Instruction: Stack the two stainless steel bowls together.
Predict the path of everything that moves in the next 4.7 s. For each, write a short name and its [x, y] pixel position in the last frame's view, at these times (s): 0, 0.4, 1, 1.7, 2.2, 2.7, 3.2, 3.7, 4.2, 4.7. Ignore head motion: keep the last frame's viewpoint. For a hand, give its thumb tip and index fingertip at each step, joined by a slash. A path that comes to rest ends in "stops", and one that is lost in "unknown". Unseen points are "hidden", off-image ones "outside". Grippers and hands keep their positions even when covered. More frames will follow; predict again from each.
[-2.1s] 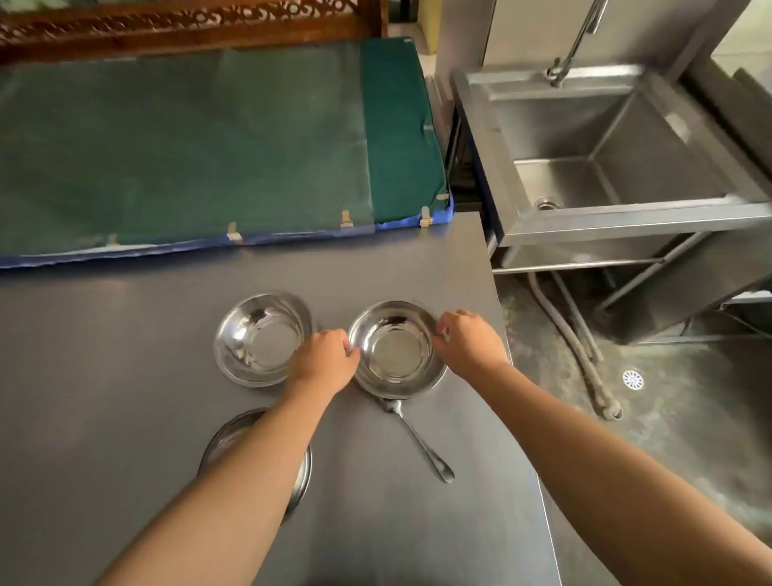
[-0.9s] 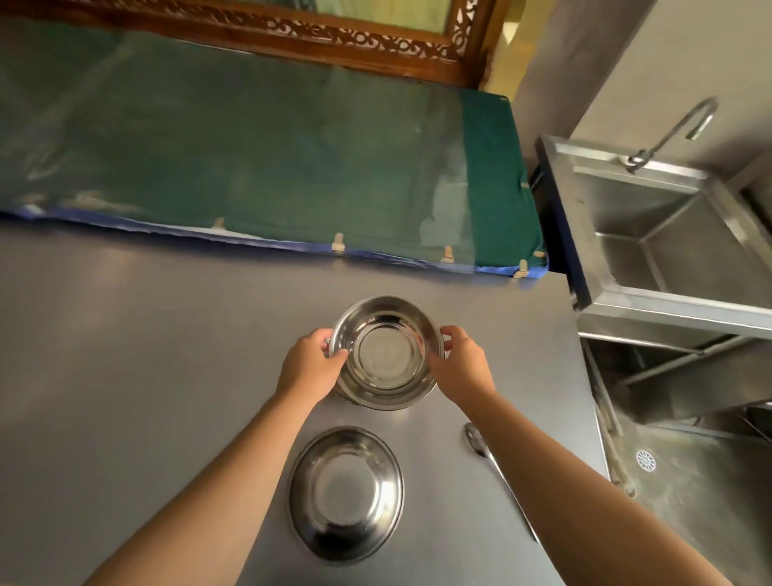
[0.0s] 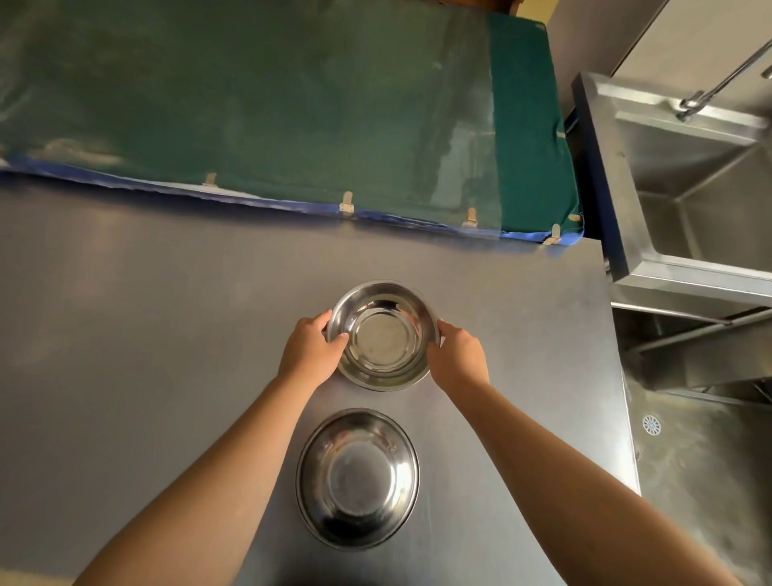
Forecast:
stainless steel bowl: [382, 335] [376, 372] [376, 372] [376, 372] [376, 372] [376, 372] [376, 372] [376, 372] hidden hidden
stainless steel bowl: [358, 477] [358, 477] [358, 477] [361, 479] [300, 430] [284, 375] [361, 338] [385, 327] [381, 336] [392, 341]
left hand: [344, 333]/[330, 309] [335, 348]/[319, 326] [325, 442]/[307, 414] [325, 451]/[314, 450] [230, 392]/[242, 405] [212, 389]/[225, 357] [306, 328]/[313, 319] [337, 327]/[338, 308] [326, 336]/[329, 304] [337, 337]/[347, 308]
right hand: [441, 343]/[433, 337] [425, 359]/[434, 342] [394, 459]/[414, 423] [417, 485]/[407, 487] [369, 438]/[363, 439] [350, 399]/[357, 370] [415, 368]/[421, 340] [434, 345]/[436, 328] [432, 345]/[437, 334] [446, 360]/[444, 342]

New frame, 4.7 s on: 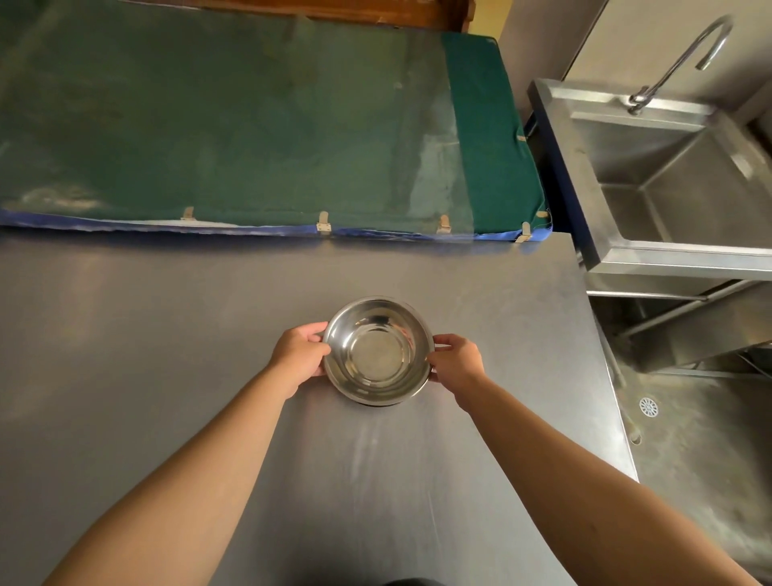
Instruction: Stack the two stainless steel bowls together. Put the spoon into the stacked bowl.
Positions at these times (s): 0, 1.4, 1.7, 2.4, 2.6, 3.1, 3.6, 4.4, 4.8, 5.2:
stainless steel bowl: [378, 350] [441, 437] [439, 438] [439, 436] [438, 438] [439, 438] [437, 437] [446, 441] [586, 503] outside
metal spoon: [508, 435] [508, 435] [509, 442] [526, 455] [491, 456] [451, 470] [448, 467] [452, 471] [593, 541] outside
left hand: [323, 352]/[330, 324] [386, 437]/[385, 402] [384, 441]/[382, 406] [384, 439]/[381, 405] [385, 439]/[381, 406] [387, 438]/[379, 415] [382, 432]/[378, 406] [386, 429]/[389, 404] [503, 461]/[510, 434] outside
right hand: [431, 363]/[427, 345] [522, 457]/[524, 441] [522, 455]/[520, 453] [527, 451]/[526, 456] [496, 455]/[494, 467] [455, 465]/[452, 478] [485, 439]/[472, 425] [501, 482]/[501, 457] [658, 555]/[669, 534] outside

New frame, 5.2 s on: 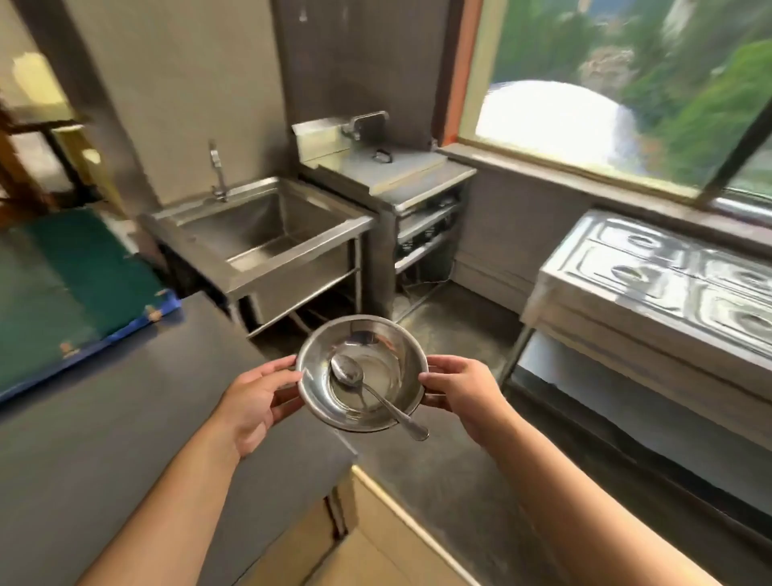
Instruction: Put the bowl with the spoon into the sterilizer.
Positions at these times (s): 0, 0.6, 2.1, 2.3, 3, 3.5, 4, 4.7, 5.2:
stainless steel bowl: [362, 372] [758, 405] outside outside hidden hidden hidden hidden hidden
metal spoon: [378, 395] [763, 442] outside outside hidden hidden hidden hidden hidden
left hand: [299, 376]/[302, 360] [679, 368]/[687, 359] outside outside unknown
right hand: [422, 383]/[416, 367] outside outside unknown

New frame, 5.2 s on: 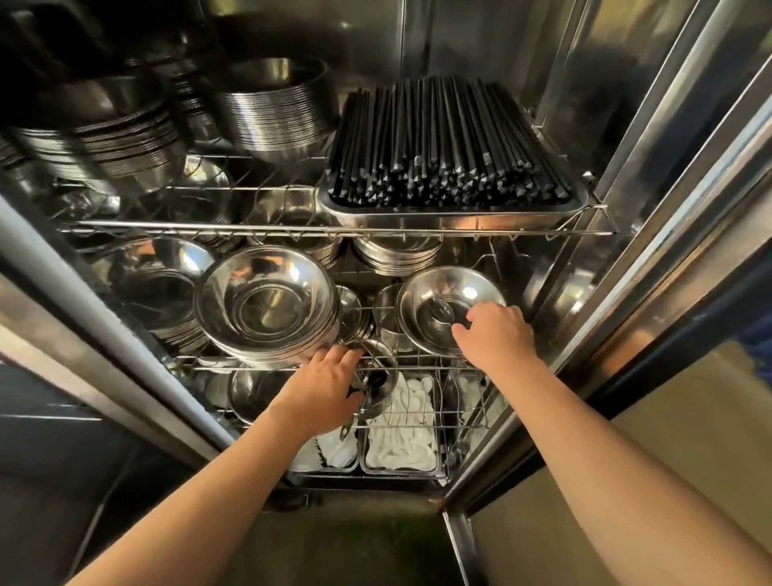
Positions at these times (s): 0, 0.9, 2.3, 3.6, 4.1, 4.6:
metal spoon: [454, 320] hidden hidden [371, 395] hidden hidden
left hand: [363, 390]/[360, 343] [346, 412]/[341, 351] [345, 415]/[338, 354] [350, 412]/[338, 352] [373, 388]/[360, 354] [449, 365]/[418, 297]
right hand: [459, 321]/[474, 318] [445, 374]/[436, 366] [394, 396]/[391, 391] [376, 412]/[382, 410] [440, 362]/[448, 340] [448, 368]/[491, 293]

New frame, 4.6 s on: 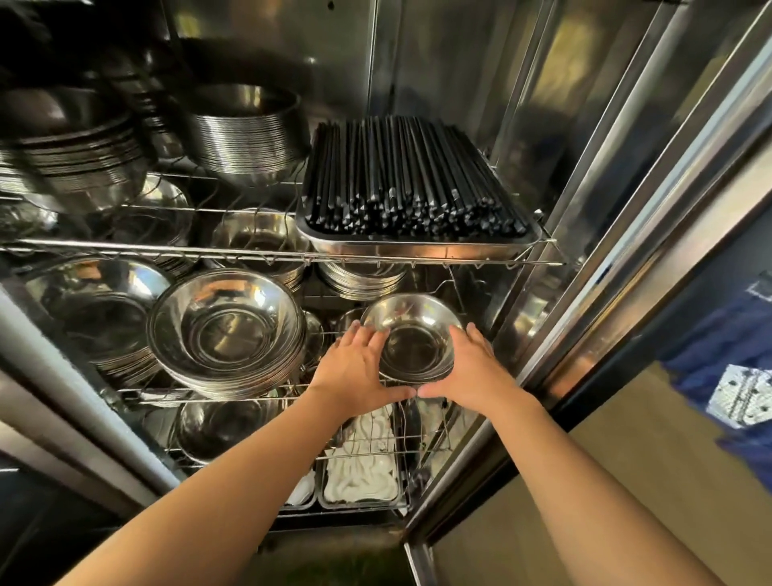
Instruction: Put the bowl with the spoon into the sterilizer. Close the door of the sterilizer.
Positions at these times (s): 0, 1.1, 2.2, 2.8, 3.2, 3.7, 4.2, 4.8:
stainless steel bowl: [411, 337] [371, 346] [368, 346] [365, 345] stops
glass sterilizer door with steel frame and handle: [669, 417] [669, 417] [669, 417] [669, 417] [669, 417] [669, 417] [669, 417] outside
left hand: [416, 390]/[383, 323] [375, 396]/[338, 339] [333, 382]/[319, 369] [344, 386]/[321, 355] [340, 390]/[325, 366] [333, 467]/[321, 417] outside unknown
right hand: [415, 393]/[453, 319] [384, 397]/[416, 326] [422, 344]/[417, 344] [428, 348]/[421, 356] [415, 346]/[423, 327] [448, 452]/[458, 442] outside unknown

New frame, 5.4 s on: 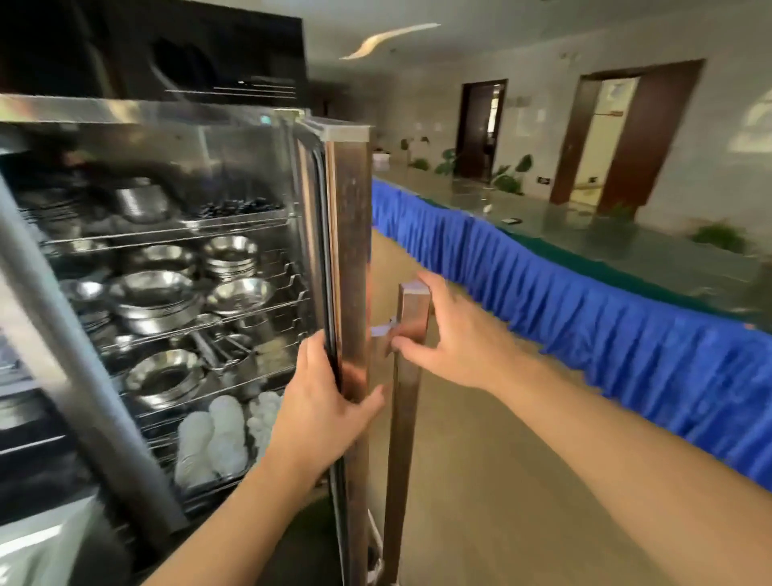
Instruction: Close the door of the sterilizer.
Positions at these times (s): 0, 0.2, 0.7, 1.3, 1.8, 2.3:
glass sterilizer door with steel frame and handle: [335, 350] [281, 348] [236, 305] [225, 271] [227, 260] [221, 250]
left hand: [385, 393]/[350, 349] [280, 390]/[236, 363] [84, 355]/[46, 331] outside outside [7, 286]/outside
right hand: [391, 340]/[413, 268] [291, 362]/[311, 293] [61, 353]/[93, 318] outside/[2, 320] outside/[7, 286] [8, 278]/[18, 275]

